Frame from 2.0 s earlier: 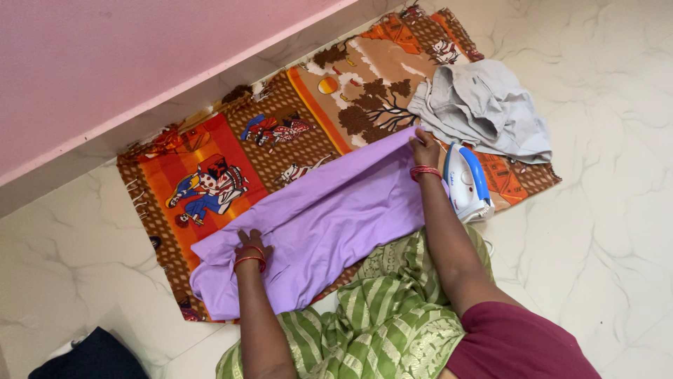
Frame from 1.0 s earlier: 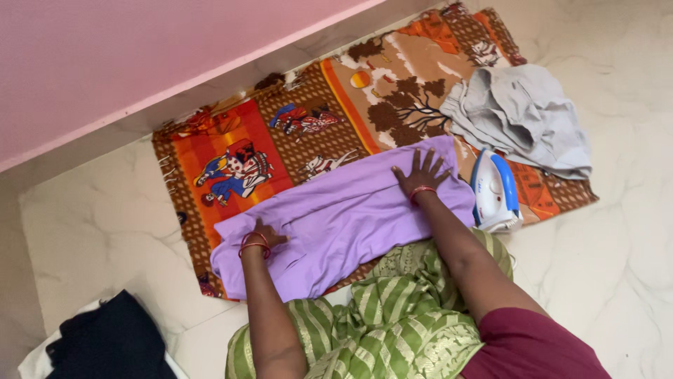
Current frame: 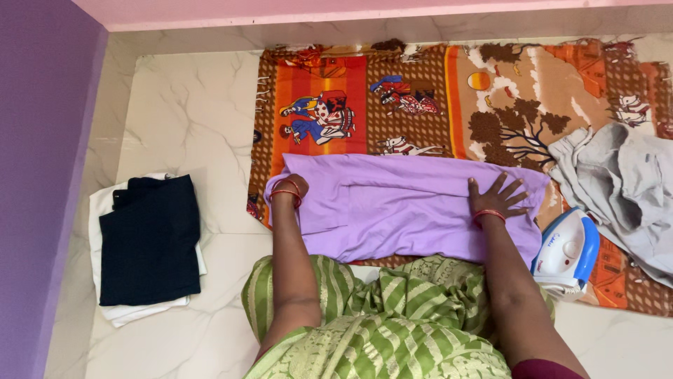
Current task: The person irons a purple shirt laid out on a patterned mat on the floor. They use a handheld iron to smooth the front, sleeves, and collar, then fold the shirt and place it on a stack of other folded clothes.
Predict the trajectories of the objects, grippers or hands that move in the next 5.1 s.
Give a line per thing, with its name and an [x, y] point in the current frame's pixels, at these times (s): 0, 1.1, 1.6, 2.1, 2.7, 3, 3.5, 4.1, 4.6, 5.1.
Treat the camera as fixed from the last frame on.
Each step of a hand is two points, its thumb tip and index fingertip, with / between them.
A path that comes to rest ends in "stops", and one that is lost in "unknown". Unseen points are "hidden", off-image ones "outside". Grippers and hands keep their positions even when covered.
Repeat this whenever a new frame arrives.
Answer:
purple shirt: [405, 208] [415, 205] [418, 204] [421, 201] [417, 205] [416, 205] [418, 206] [411, 210] [403, 191] [420, 198]
blue and white corded iron: [567, 251] [567, 251] [567, 251] [567, 251] [567, 251] [567, 251] [567, 251] [567, 251] [567, 251] [601, 249]
left hand: [303, 190]/[304, 190] [313, 182]/[311, 185] [328, 164]/[330, 170] [314, 164]/[306, 171] [309, 161]/[293, 163] [312, 165]/[294, 166] [301, 157]/[296, 140] [289, 150]/[264, 140] [277, 148]/[267, 144] [293, 178]/[291, 175]
right hand: [471, 179]/[507, 173] [348, 172]/[346, 175] [355, 178]/[354, 175] [371, 147]/[371, 133] [356, 208]/[364, 180] [357, 208]/[364, 180] [364, 183]/[378, 159] [383, 178]/[409, 153] [545, 196]/[580, 183] [598, 246]/[619, 247]

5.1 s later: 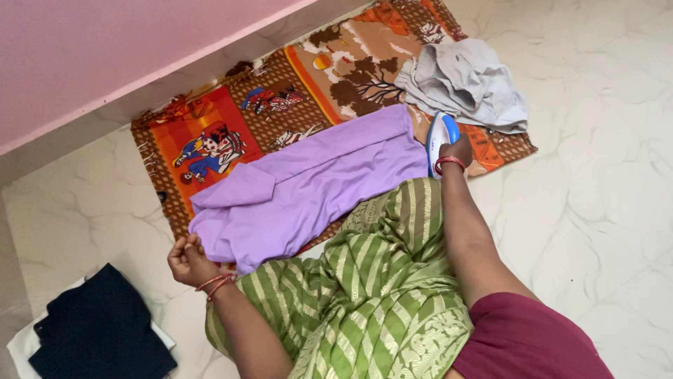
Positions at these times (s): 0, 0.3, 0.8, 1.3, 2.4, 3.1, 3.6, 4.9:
purple shirt: [310, 187] [310, 187] [306, 190] [304, 187] [299, 192] [296, 192] [299, 193] [303, 186]
blue and white corded iron: [443, 141] [453, 103] [372, 141] [369, 139] [377, 124] [371, 115] [352, 119] [342, 130]
left hand: [187, 241]/[183, 240] [215, 231]/[211, 228] [267, 217]/[261, 212] [282, 229]/[270, 216] [282, 230]/[271, 222] stops
right hand: [450, 142]/[461, 133] [442, 125]/[453, 106] [375, 144]/[373, 125] [366, 129]/[372, 136] [374, 101]/[378, 108] [371, 105]/[383, 103] [358, 119]/[364, 111] [343, 132]/[354, 122]

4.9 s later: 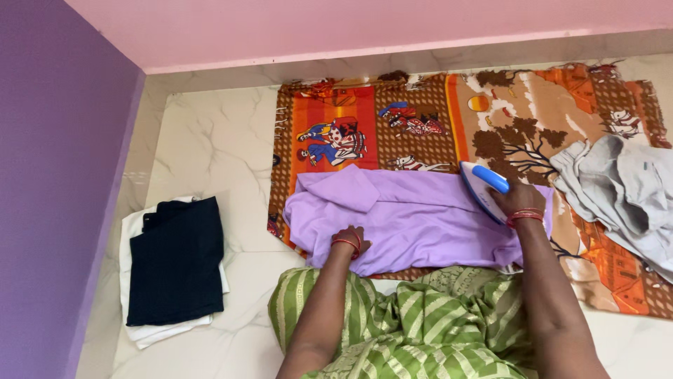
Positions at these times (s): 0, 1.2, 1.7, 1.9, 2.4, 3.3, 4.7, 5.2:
purple shirt: [415, 221] [406, 235] [399, 226] [398, 227] [401, 228] [397, 223] stops
blue and white corded iron: [489, 191] [406, 198] stops
right hand: [488, 191]/[505, 188] [500, 200]/[503, 190] [506, 235]/[510, 234] [504, 223]/[503, 223] [527, 246]/[535, 256] [548, 215]/[563, 206] [598, 324]/[619, 321] [600, 341]/[605, 343]

